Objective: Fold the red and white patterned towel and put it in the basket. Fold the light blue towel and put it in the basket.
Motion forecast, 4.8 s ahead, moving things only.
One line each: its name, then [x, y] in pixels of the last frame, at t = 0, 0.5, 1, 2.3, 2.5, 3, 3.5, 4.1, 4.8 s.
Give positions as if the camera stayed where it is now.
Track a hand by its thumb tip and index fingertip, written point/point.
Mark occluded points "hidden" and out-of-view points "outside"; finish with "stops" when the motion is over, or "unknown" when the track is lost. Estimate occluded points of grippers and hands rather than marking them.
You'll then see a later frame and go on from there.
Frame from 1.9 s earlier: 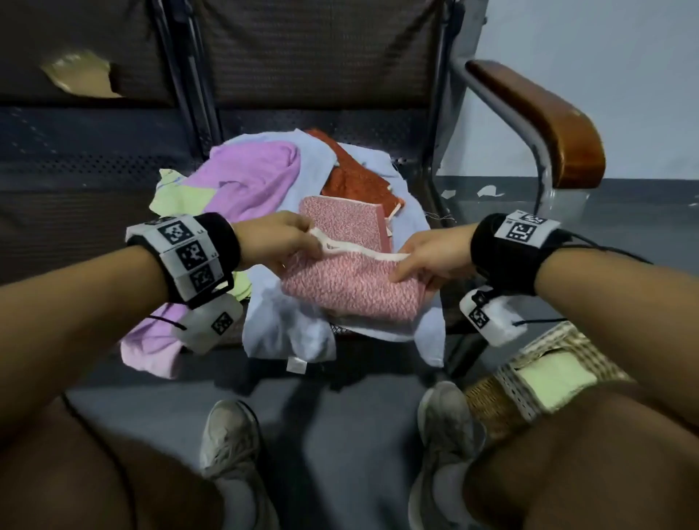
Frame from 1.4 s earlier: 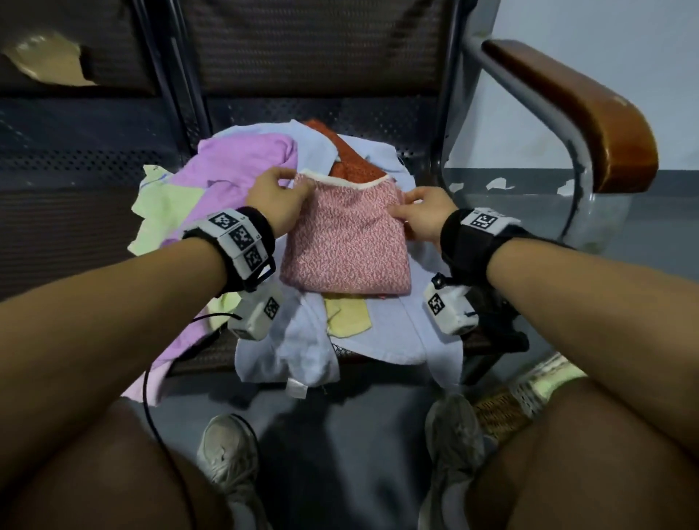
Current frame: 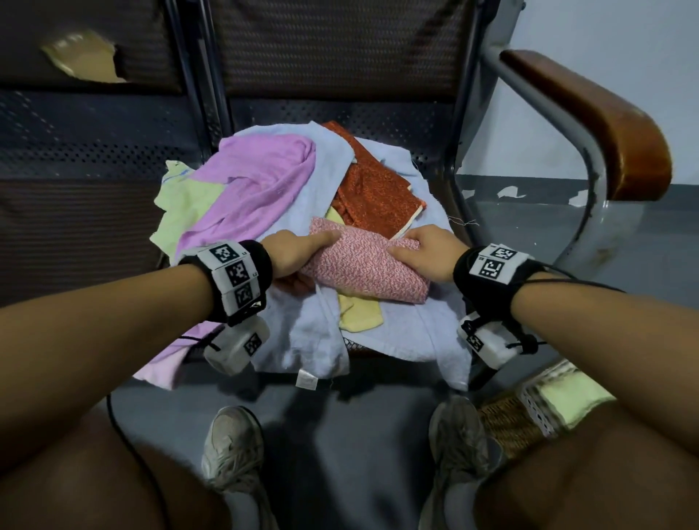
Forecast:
red and white patterned towel: [366, 262] [398, 247] [548, 280] [573, 396] stops
light blue towel: [306, 219] [306, 219] [306, 219] [306, 219] [306, 219] [306, 219] [312, 233] [313, 200] [319, 209]
left hand: [342, 230]/[314, 273] [390, 216]/[359, 224] [554, 303]/[525, 259] [621, 392]/[602, 400] [614, 348]/[590, 351] [347, 264]/[340, 249] [312, 248]/[310, 253] [324, 207]/[308, 199] [287, 190]/[288, 176]
right hand: [386, 246]/[395, 252] [392, 250]/[399, 186] [563, 235]/[535, 230] [615, 374]/[622, 393] [600, 349]/[591, 353] [370, 258]/[368, 261] [331, 249]/[345, 268] [335, 190]/[324, 189] [351, 152]/[366, 157]

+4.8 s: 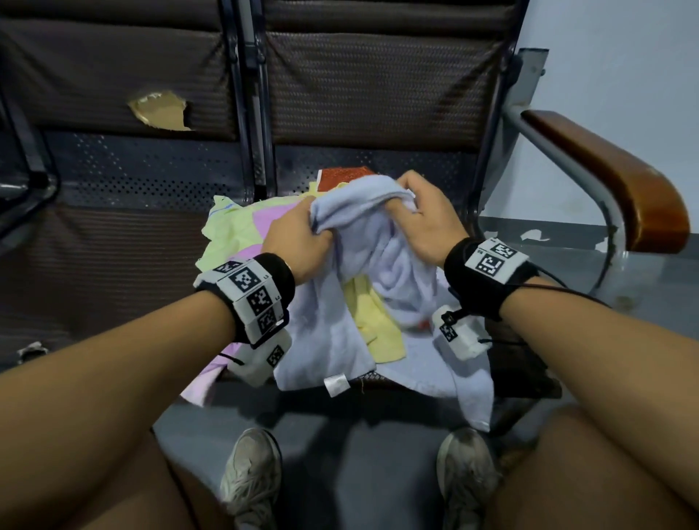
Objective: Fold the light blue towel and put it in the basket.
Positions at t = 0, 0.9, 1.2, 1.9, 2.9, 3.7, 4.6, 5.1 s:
light blue towel: [352, 246] [364, 276] [351, 275] [360, 281] [365, 280] [394, 212] [408, 237] [438, 229]
left hand: [324, 228]/[326, 216] [331, 205]/[340, 217] [314, 208]/[333, 212] [290, 194]/[299, 193] [270, 217]/[285, 217] [306, 125]/[295, 110] [468, 83]/[463, 127] [413, 109]/[404, 113]
right hand: [384, 198]/[397, 203] [384, 256]/[400, 245] [408, 274]/[373, 287] [392, 233]/[416, 258] [437, 257]/[452, 277] [495, 125]/[541, 158] [437, 71]/[413, 109] [446, 124]/[448, 122]

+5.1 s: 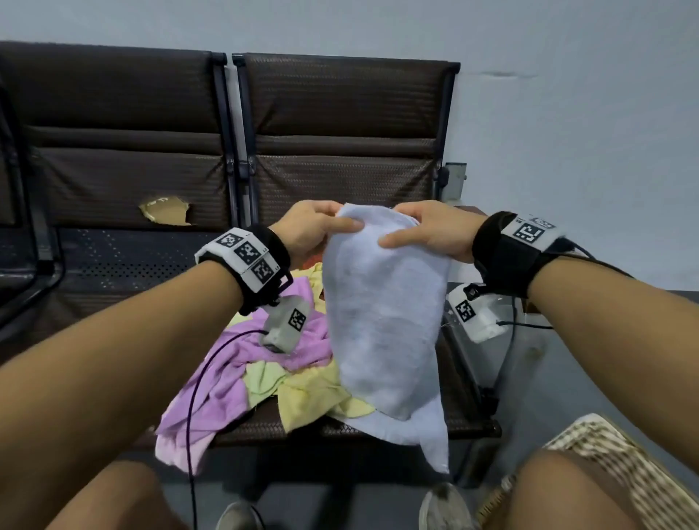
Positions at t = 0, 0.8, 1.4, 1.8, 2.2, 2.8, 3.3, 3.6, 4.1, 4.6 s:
light blue towel: [384, 306] [373, 252] [380, 358] [376, 354] [378, 339] [396, 366] [378, 356] [386, 341] [497, 397] outside
left hand: [359, 230]/[355, 231] [357, 210]/[356, 213] [346, 328]/[347, 326] [357, 325]/[352, 316] [354, 358]/[355, 346] [374, 349]/[362, 332] [374, 345]/[359, 347] [378, 334]/[372, 324] [489, 402]/[495, 396] outside
right hand: [380, 241]/[382, 237] [412, 222]/[402, 226] [402, 338]/[406, 340] [386, 335]/[386, 329] [412, 354]/[409, 358] [415, 349]/[417, 337] [382, 374]/[384, 345] [391, 318]/[388, 329] [504, 359]/[496, 356] [650, 521]/[647, 528]

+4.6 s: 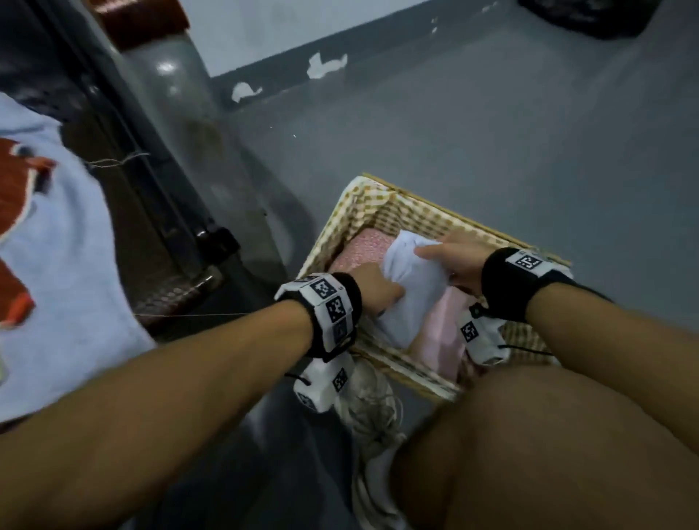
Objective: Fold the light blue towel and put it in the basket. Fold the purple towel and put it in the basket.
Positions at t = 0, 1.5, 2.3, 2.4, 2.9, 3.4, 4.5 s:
left hand: [402, 290]/[391, 290] outside outside outside outside outside outside
right hand: [415, 252]/[417, 258] outside outside outside outside outside outside

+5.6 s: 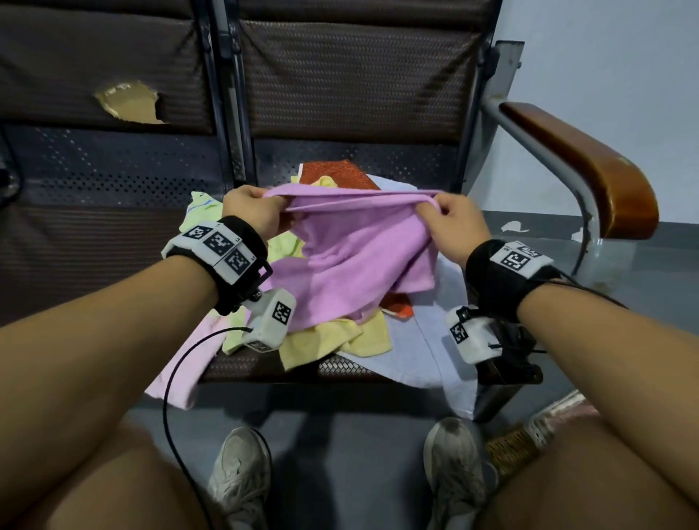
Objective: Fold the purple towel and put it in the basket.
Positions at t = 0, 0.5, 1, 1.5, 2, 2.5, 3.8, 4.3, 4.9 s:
purple towel: [349, 254] [344, 267] [354, 267] [370, 215] [399, 174] [396, 213] [381, 193] [368, 294] [361, 275]
left hand: [287, 197]/[282, 195] [255, 207]/[268, 192] [299, 222]/[294, 206] [271, 117]/[276, 120] [263, 6]/[262, 26] [441, 80]/[444, 96] [330, 193]/[333, 184] [324, 285]/[328, 288] [344, 258]/[340, 252]
right hand: [421, 203]/[425, 227] [416, 237]/[438, 262] [439, 237]/[451, 249] [481, 171]/[460, 180] [498, 35]/[499, 86] [413, 55]/[402, 88] [433, 183]/[428, 196] [417, 289]/[416, 288] [376, 271]/[376, 267]

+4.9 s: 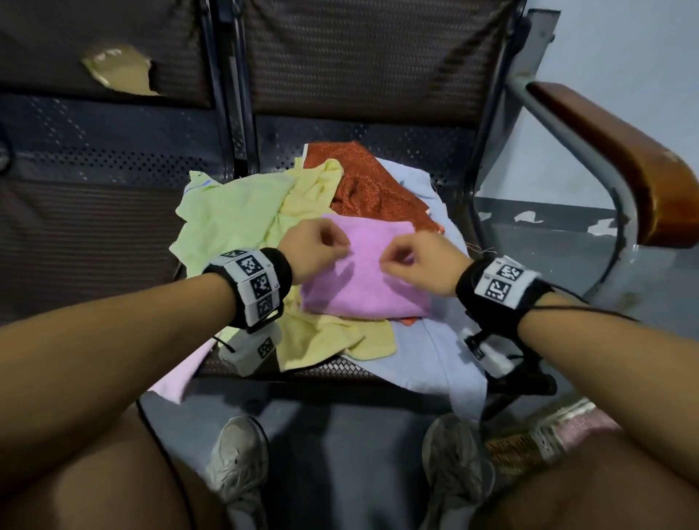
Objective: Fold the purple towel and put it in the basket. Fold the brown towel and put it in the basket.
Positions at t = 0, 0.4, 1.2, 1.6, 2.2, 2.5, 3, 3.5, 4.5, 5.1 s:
purple towel: [366, 271] [364, 262] [377, 294] [399, 278] [680, 405] outside outside outside hidden hidden
brown towel: [371, 190] [371, 190] [371, 190] [371, 190] [371, 190] [371, 190] [371, 190] [371, 190] [377, 217] [370, 233]
left hand: [348, 253]/[344, 246] [326, 298]/[337, 274] [347, 264]/[319, 294] [383, 249]/[368, 224] [624, 422]/[613, 387] outside outside [687, 438]/[688, 444] [373, 290]/[370, 284] [372, 234]/[372, 243]
right hand: [383, 268]/[383, 263] [400, 285]/[390, 279] [409, 275]/[416, 278] [377, 256]/[377, 232] outside/[671, 339] outside outside [690, 436]/[671, 434] [383, 281]/[393, 246] [369, 213]/[396, 214]

